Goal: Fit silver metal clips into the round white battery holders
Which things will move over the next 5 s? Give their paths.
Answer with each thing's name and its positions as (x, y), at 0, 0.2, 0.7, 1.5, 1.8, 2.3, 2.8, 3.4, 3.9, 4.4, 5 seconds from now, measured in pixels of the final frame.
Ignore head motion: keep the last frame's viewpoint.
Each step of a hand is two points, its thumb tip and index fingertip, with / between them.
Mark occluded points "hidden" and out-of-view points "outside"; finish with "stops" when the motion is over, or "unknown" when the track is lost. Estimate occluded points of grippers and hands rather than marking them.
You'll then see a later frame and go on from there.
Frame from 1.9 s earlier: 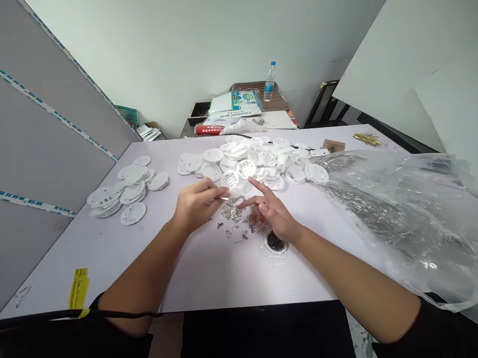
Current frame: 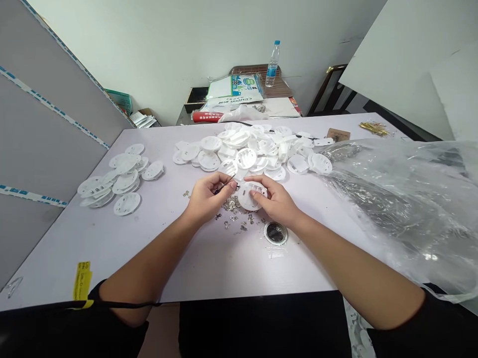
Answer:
round white battery holder: (252, 195) (252, 196) (251, 197) (250, 200) (251, 201) (269, 201) stops
thin metal tool: (227, 183) (230, 186) (231, 188) (235, 192) (236, 191) (247, 201) (253, 205) (253, 203) (254, 204) hidden hidden
left hand: (237, 183)/(233, 188) (240, 187)/(235, 192) (238, 189)/(235, 193) (243, 192)/(239, 192) (246, 191)/(239, 194) (239, 199)/(249, 199) (236, 203)/(254, 204) (237, 203)/(254, 203) (236, 203)/(254, 204) (241, 206)/(251, 210) (240, 205)/(255, 207)
right hand: (250, 192)/(244, 180) (248, 196)/(245, 182) (249, 197)/(243, 190) (249, 199)/(243, 195) (240, 224)/(241, 181) (267, 214)/(263, 196) (265, 219)/(264, 202) stops

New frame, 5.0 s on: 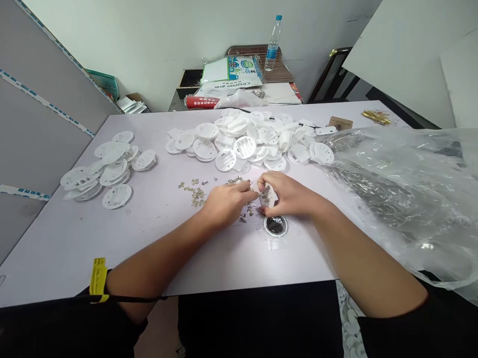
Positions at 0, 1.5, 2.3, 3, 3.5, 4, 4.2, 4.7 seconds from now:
round white battery holder: (268, 196) (254, 181) (257, 181) (270, 164) (270, 164) (252, 185) stops
thin metal tool: hidden (232, 181) (236, 185) (237, 189) (238, 192) (234, 183) (233, 185) (233, 188)
left hand: (239, 197)/(254, 198) (246, 193)/(232, 195) (249, 187)/(242, 186) (243, 198)/(247, 203) (236, 193)/(240, 194) (232, 185)/(236, 183) (229, 185)/(239, 186) (236, 188)/(242, 187)
right hand: (263, 210)/(263, 193) (258, 186)/(252, 194) (263, 178)/(256, 182) (266, 170)/(266, 162) (267, 171)/(266, 160) (257, 196)/(246, 176) (255, 197)/(245, 178) (256, 197)/(246, 180)

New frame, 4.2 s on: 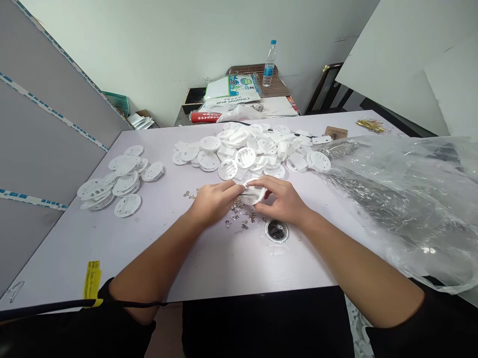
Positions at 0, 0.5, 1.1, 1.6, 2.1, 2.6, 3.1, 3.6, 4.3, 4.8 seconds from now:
round white battery holder: (252, 194) (254, 196) (252, 196) (253, 197) (254, 196) (255, 200) (256, 202) (254, 200) (267, 207) (267, 208)
thin metal tool: (235, 192) (235, 196) (235, 193) (234, 194) (235, 186) (235, 186) (237, 190) (238, 186) (254, 206) hidden
left hand: (232, 193)/(240, 194) (238, 196)/(244, 195) (244, 195)/(238, 192) (247, 196)/(243, 198) (247, 197)/(240, 195) (244, 203)/(239, 198) (246, 206)/(235, 204) (250, 204)/(238, 202) (233, 204)/(256, 206) (233, 204)/(256, 206)
right hand: (256, 203)/(246, 186) (257, 204)/(247, 188) (257, 204)/(249, 187) (256, 205)/(253, 190) (258, 208)/(256, 188) (257, 218)/(258, 191) (254, 223)/(258, 194) (251, 221)/(254, 192) (272, 211)/(267, 205) (271, 212)/(271, 206)

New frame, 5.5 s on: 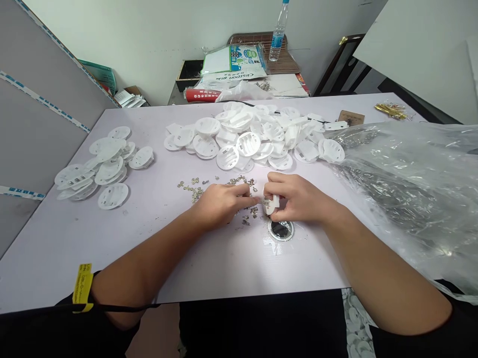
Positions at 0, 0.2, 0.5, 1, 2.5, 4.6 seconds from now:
round white battery holder: (272, 204) (272, 204) (271, 204) (270, 203) (257, 194) hidden
thin metal tool: hidden hidden hidden hidden (236, 181) (165, 144)
left hand: (233, 198)/(258, 201) (236, 199)/(257, 202) (244, 201)/(255, 204) (243, 202)/(254, 205) (249, 193)/(239, 194) (177, 150)/(171, 150)
right hand: (275, 208)/(276, 202) (274, 209)/(275, 203) (273, 209)/(275, 205) (275, 208)/(276, 206) (257, 190)/(276, 208) unknown

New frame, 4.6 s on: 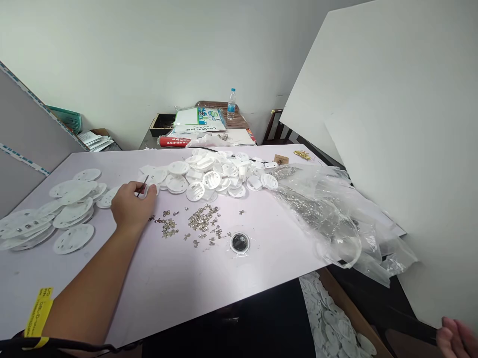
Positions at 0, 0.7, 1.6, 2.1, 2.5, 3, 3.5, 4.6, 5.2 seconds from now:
round white battery holder: hidden (442, 322) (220, 198) (228, 193) (226, 193) (231, 190) (230, 191) (230, 192) (219, 204)
thin metal tool: (143, 185) (146, 188) (134, 196) (175, 199) (205, 220) hidden hidden (206, 207) (204, 207)
left hand: (153, 189)/(147, 190) (152, 189)/(146, 191) (142, 195)/(134, 200) (182, 199)/(182, 198) (210, 223)/(214, 218) (205, 219)/(212, 218) (211, 221)/(216, 221) (207, 206)/(208, 209) (207, 205)/(205, 209)

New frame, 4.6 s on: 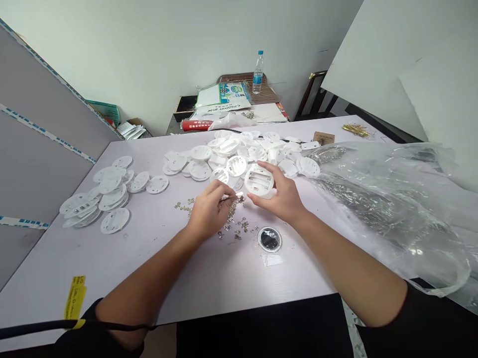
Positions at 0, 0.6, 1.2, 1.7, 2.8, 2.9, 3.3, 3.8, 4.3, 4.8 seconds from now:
round white battery holder: (258, 180) (245, 194) (246, 197) (247, 201) (248, 209) (248, 209) (253, 208) (255, 210) stops
thin metal tool: (231, 197) (228, 196) (228, 199) (221, 196) (219, 199) (217, 197) (228, 204) hidden hidden hidden
left hand: (231, 196)/(233, 199) (231, 195)/(230, 198) (233, 198)/(231, 199) (239, 203)/(230, 198) (238, 214)/(229, 212) (239, 214)/(230, 212) (239, 207)/(236, 198) (234, 214)/(246, 216) (231, 215)/(246, 216) (226, 219)/(243, 217)
right hand: (249, 197)/(256, 164) (239, 206)/(240, 178) (240, 208)/(242, 182) (238, 219)/(242, 184) (238, 230)/(241, 192) (237, 230)/(241, 193) (249, 222)/(245, 197) (253, 223)/(245, 202) (253, 224)/(245, 203) (252, 223)/(247, 206)

